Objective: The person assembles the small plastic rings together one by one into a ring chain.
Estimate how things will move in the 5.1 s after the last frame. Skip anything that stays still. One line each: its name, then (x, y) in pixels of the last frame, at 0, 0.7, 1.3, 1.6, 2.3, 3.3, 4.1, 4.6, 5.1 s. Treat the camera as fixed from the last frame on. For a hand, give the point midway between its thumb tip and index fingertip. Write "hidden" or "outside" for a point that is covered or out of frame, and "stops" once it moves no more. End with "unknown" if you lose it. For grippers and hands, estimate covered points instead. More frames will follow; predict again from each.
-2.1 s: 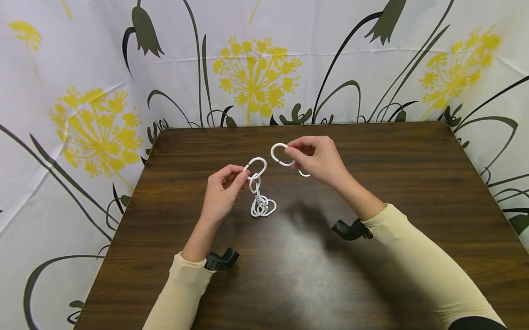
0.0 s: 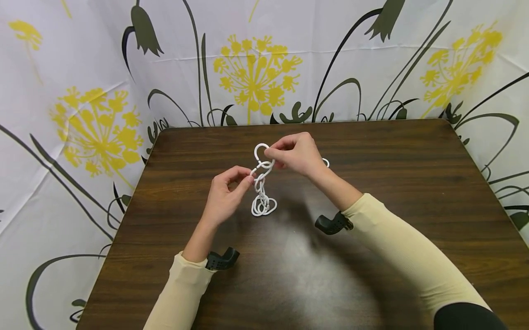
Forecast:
white plastic ring: (264, 156) (259, 154) (262, 164) (262, 164) (262, 164) (268, 167) (266, 168) (264, 171) (265, 175)
white plastic ring: (305, 168) (305, 168) (305, 168) (305, 167) (303, 174) (266, 158) (273, 160) (267, 154) (265, 160)
left hand: (243, 177) (241, 165) (245, 167) (245, 169) (244, 169) (248, 171) (247, 174) (247, 173) (250, 167)
right hand: (258, 153) (255, 160) (285, 163) (299, 176) (292, 171) (251, 150) (259, 151) (261, 147) (262, 152)

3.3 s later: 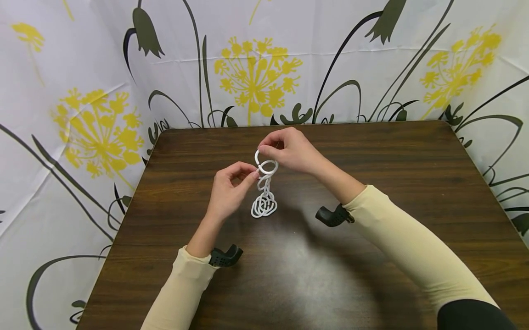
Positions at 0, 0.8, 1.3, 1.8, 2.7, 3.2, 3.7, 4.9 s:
white plastic ring: (268, 169) (266, 169) (264, 172) (265, 176) (262, 179) (261, 180) (263, 180) hidden
white plastic ring: hidden hidden hidden hidden (318, 167) (305, 163) (277, 146) (266, 158)
right hand: (250, 151) (258, 153) (260, 148) (261, 153) (307, 171) (295, 160) (269, 140) (258, 150)

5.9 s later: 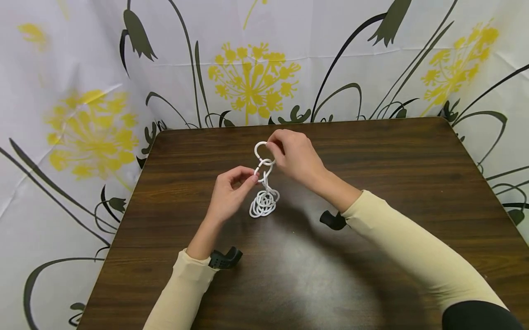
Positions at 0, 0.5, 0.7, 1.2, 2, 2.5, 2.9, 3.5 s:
white plastic ring chain: (264, 192) (267, 198) (268, 199) (261, 192) (250, 194) (261, 191) (280, 186) (287, 187)
white plastic ring: hidden hidden hidden (255, 182) (233, 181) (234, 184) (245, 187) (251, 188)
white plastic ring: (264, 171) (263, 178) (263, 179) (250, 171) (223, 168) (219, 175) (230, 186) (236, 190)
white plastic ring: (265, 153) (259, 162) (259, 164) (246, 153) (215, 151) (207, 160) (219, 179) (222, 191)
left hand: (248, 176) (246, 171) (246, 170) (235, 163) (206, 160) (200, 169) (210, 183) (209, 190)
right hand: (258, 146) (257, 159) (258, 161) (272, 207) (280, 209) (312, 198) (336, 191) (350, 188)

